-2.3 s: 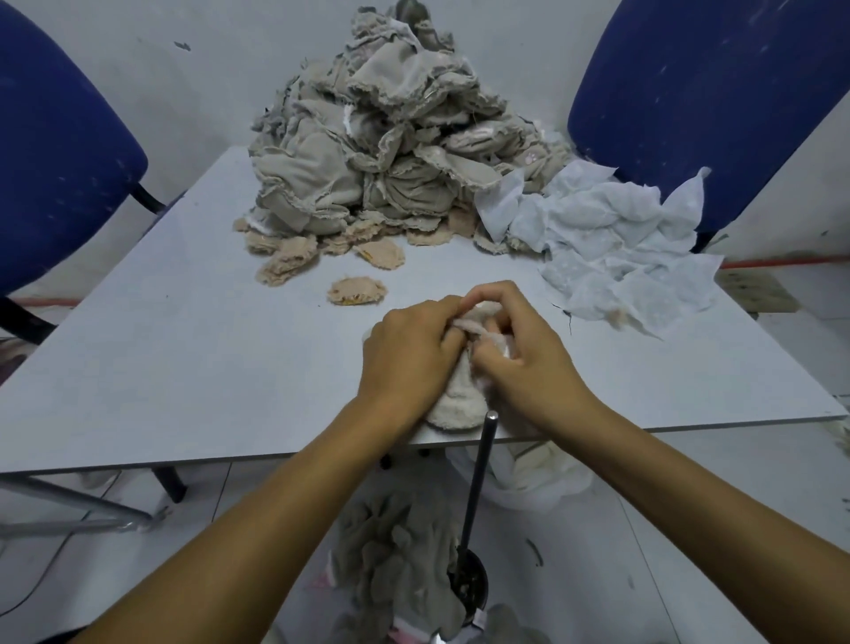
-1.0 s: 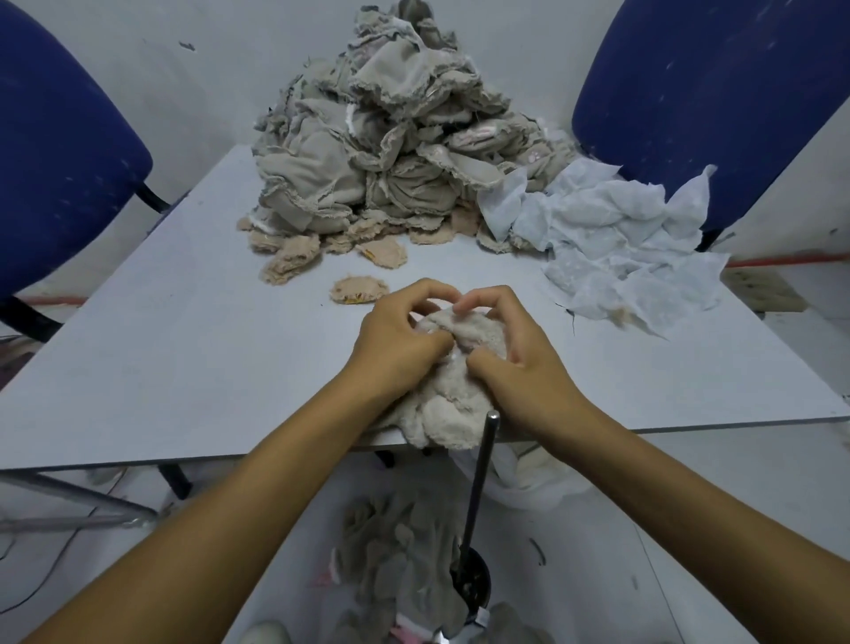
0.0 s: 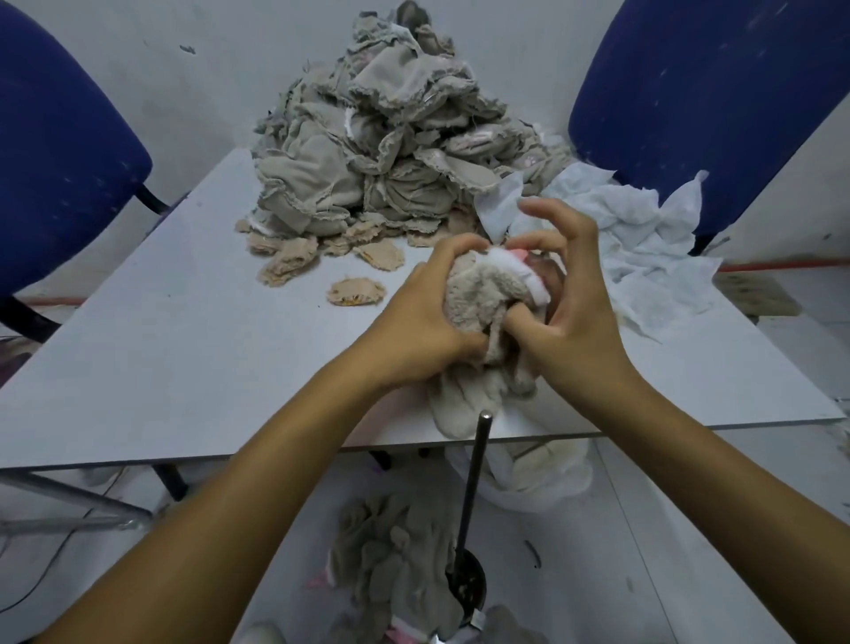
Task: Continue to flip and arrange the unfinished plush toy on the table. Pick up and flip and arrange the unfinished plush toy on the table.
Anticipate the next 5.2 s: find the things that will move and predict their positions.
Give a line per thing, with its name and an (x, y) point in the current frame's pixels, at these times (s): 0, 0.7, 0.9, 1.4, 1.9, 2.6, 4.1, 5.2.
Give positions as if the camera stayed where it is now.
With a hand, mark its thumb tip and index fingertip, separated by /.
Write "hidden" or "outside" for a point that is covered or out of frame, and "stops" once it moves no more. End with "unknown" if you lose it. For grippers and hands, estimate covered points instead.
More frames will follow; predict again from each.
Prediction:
grey plush toy with pink hat: (486, 325) (482, 278) (475, 259) (474, 312) (468, 297) (474, 293) (426, 615) (426, 615)
small tan plush piece: (355, 291) hidden hidden hidden hidden hidden (455, 345) (501, 388)
left hand: (490, 348)/(492, 256) (442, 246)/(445, 230) (431, 241)/(438, 230) (459, 246)/(439, 242) (451, 254)/(457, 240) (444, 229)/(446, 230) (434, 323)/(447, 318) (465, 382)/(456, 382)
right hand: (515, 313)/(521, 210) (519, 249)/(516, 222) (509, 246)/(506, 216) (509, 275)/(507, 265) (532, 276)/(529, 265) (538, 244)/(529, 244) (449, 361)/(450, 303) (502, 417)/(506, 401)

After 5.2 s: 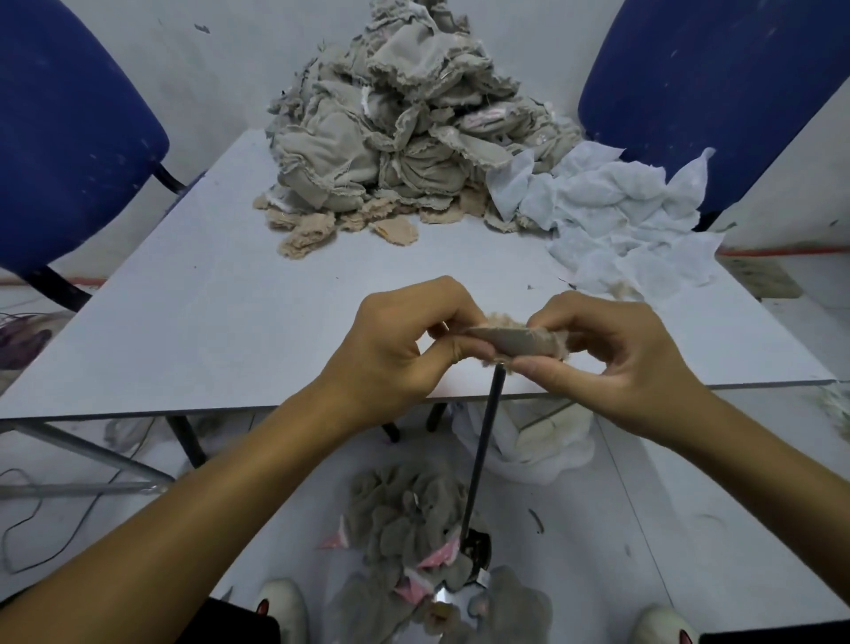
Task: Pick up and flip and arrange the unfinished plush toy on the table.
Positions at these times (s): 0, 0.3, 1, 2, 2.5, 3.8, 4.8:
small tan plush piece: (515, 340) (503, 361) (505, 362) (460, 315) (420, 562) hidden hidden
small tan plush piece: (394, 231) (394, 231) (394, 231) (394, 231) (394, 231) (427, 258) (479, 294)
small tan plush piece: (441, 214) (441, 214) (441, 214) (441, 214) (441, 214) (417, 228) (455, 273)
left hand: (483, 335)/(475, 334) (482, 354)/(462, 357) (477, 364)/(473, 357) (455, 297)/(465, 295) (406, 285)/(418, 271) (428, 261)/(424, 256) (471, 286)/(474, 273)
right hand: (517, 362)/(522, 347) (507, 375)/(512, 369) (513, 369)/(519, 371) (477, 323)/(486, 325) (472, 313)/(456, 307) (438, 254)/(445, 260) (467, 303)/(470, 285)

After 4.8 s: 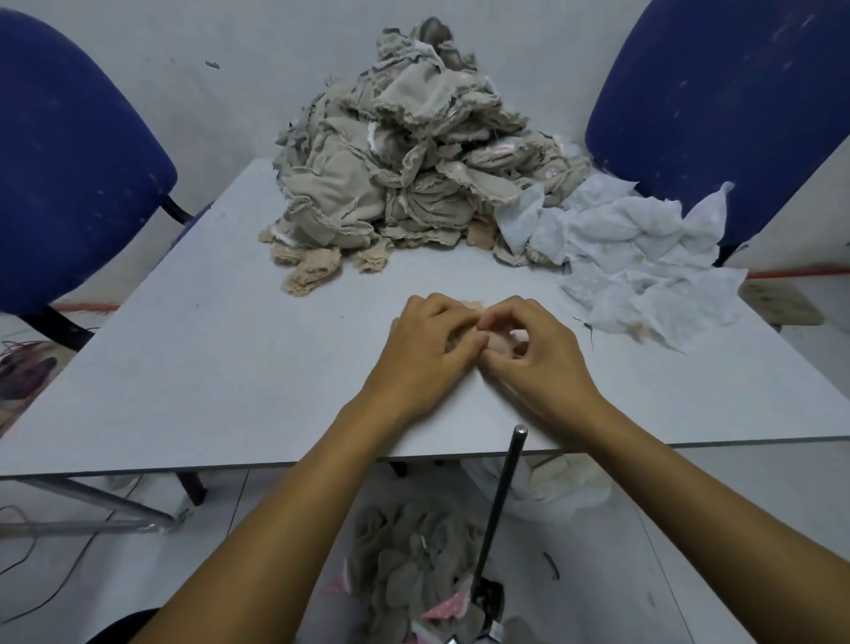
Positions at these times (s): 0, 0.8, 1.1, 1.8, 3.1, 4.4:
small tan plush piece: (491, 343) (507, 351) (529, 404) (525, 438) (488, 373) (478, 385)
left hand: (482, 330)/(485, 315) (507, 338)/(491, 341) (487, 397)/(492, 392) (488, 442)/(497, 409) (487, 368)/(488, 350) (472, 366)/(476, 378)
right hand: (478, 349)/(481, 330) (504, 381)/(516, 370) (527, 422)/(536, 415) (512, 462)/(515, 439) (496, 380)/(493, 362) (464, 386)/(477, 382)

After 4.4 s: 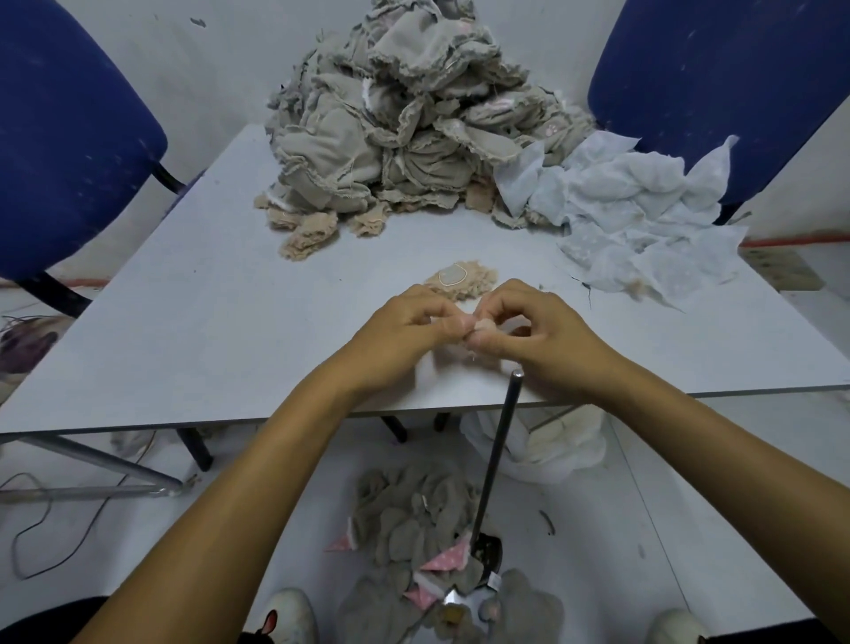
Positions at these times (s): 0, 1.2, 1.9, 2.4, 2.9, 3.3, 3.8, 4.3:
small tan plush piece: (475, 337) (442, 371) hidden hidden hidden hidden hidden hidden
small tan plush piece: (461, 279) (456, 281) (455, 321) (455, 322) (469, 317) (459, 307) (463, 307) (484, 300)
left hand: (469, 320)/(474, 332) (429, 364)/(477, 349) (451, 314)/(454, 293) (450, 315)/(443, 316) (458, 288)/(450, 309) (458, 272)/(475, 293) (442, 288)/(439, 314) (471, 291)/(459, 306)
right hand: (462, 341)/(475, 337) (501, 310)/(466, 274) (465, 328)/(450, 300) (464, 322)/(463, 309) (466, 321)/(466, 305) (460, 301)/(466, 309) (462, 320)/(466, 323) (497, 294)/(519, 303)

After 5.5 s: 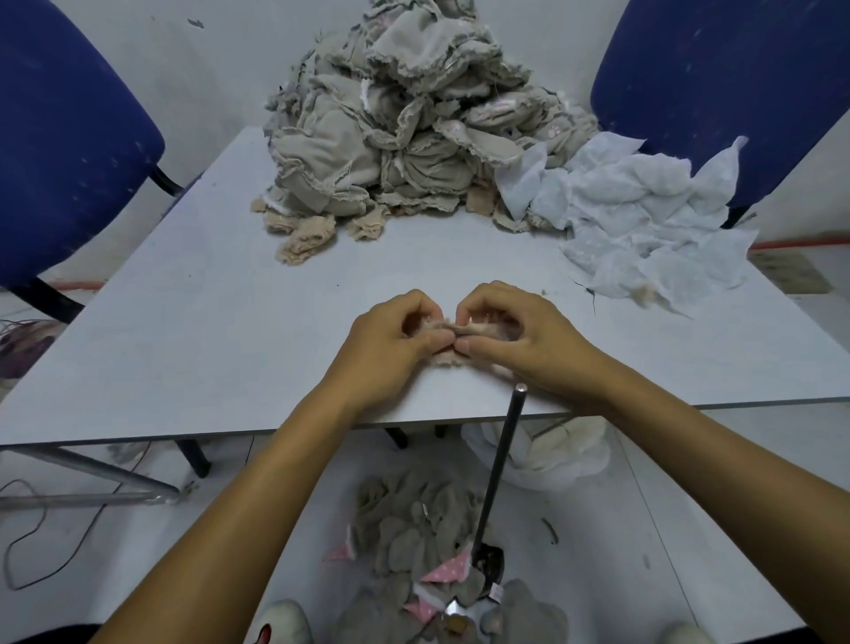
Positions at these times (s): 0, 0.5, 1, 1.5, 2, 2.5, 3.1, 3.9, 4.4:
small tan plush piece: (456, 340) (465, 313) (458, 308) (473, 302) (442, 435) hidden hidden hidden hidden
pile of grey unfinished plush toys: (412, 120) (412, 120) (412, 120) (412, 120) (412, 120) (412, 120) (411, 110) (394, 154) (402, 172)
inside-out grey plush toy: hidden hidden hidden hidden hidden hidden hidden (396, 134) (462, 236)
left hand: (449, 330)/(445, 330) (452, 324)/(455, 323) (448, 306)/(432, 313) (463, 315)/(459, 296) (440, 307)/(461, 333) (429, 261)/(438, 225) (453, 169)/(440, 127) (408, 288)/(410, 246) (442, 245)/(454, 243)
right hand: (456, 345)/(457, 330) (459, 328)/(475, 328) (468, 321)/(472, 325) (479, 304)/(495, 309) (496, 317)/(483, 289) (470, 271)/(454, 242) (448, 170)/(445, 117) (465, 224)/(476, 161) (500, 290)/(499, 246)

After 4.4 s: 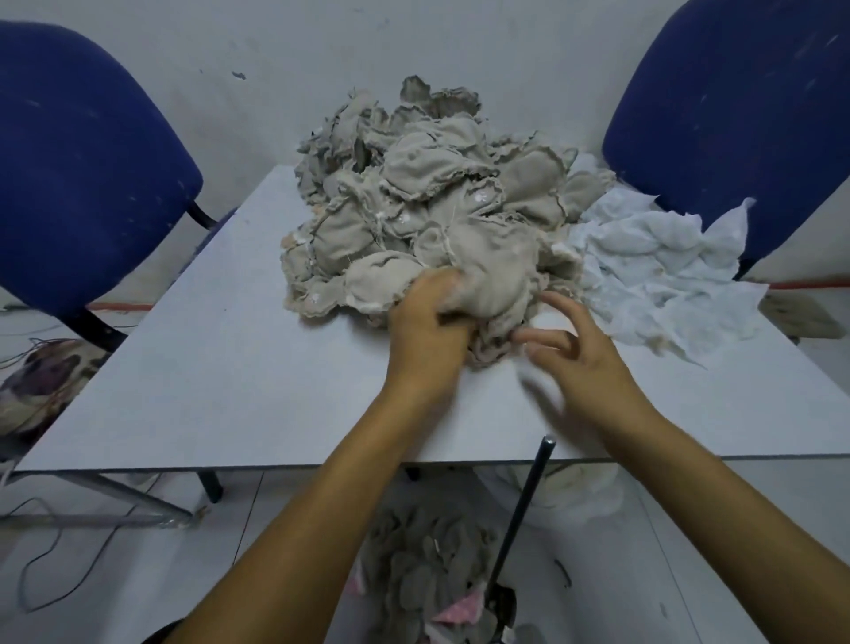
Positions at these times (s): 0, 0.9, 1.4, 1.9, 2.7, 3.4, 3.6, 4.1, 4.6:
inside-out grey plush toy: (489, 285) (524, 381) (517, 389) (545, 327) (540, 452) (547, 375) (552, 399) (546, 442) (535, 458)
left hand: (472, 295)/(484, 295) (488, 355)/(523, 338) (501, 350)/(510, 350) (518, 362)/(512, 336) (526, 481)/(513, 466) (509, 399)/(515, 387) (523, 413)/(523, 405) (519, 463)/(509, 465) (504, 492)/(489, 489)
right hand: (523, 336)/(523, 295) (553, 370)/(534, 337) (515, 398)/(518, 354) (555, 342)/(551, 314) (552, 471)/(565, 452) (556, 405)/(577, 403) (562, 427)/(577, 435) (551, 459)/(570, 460) (537, 498)/(550, 488)

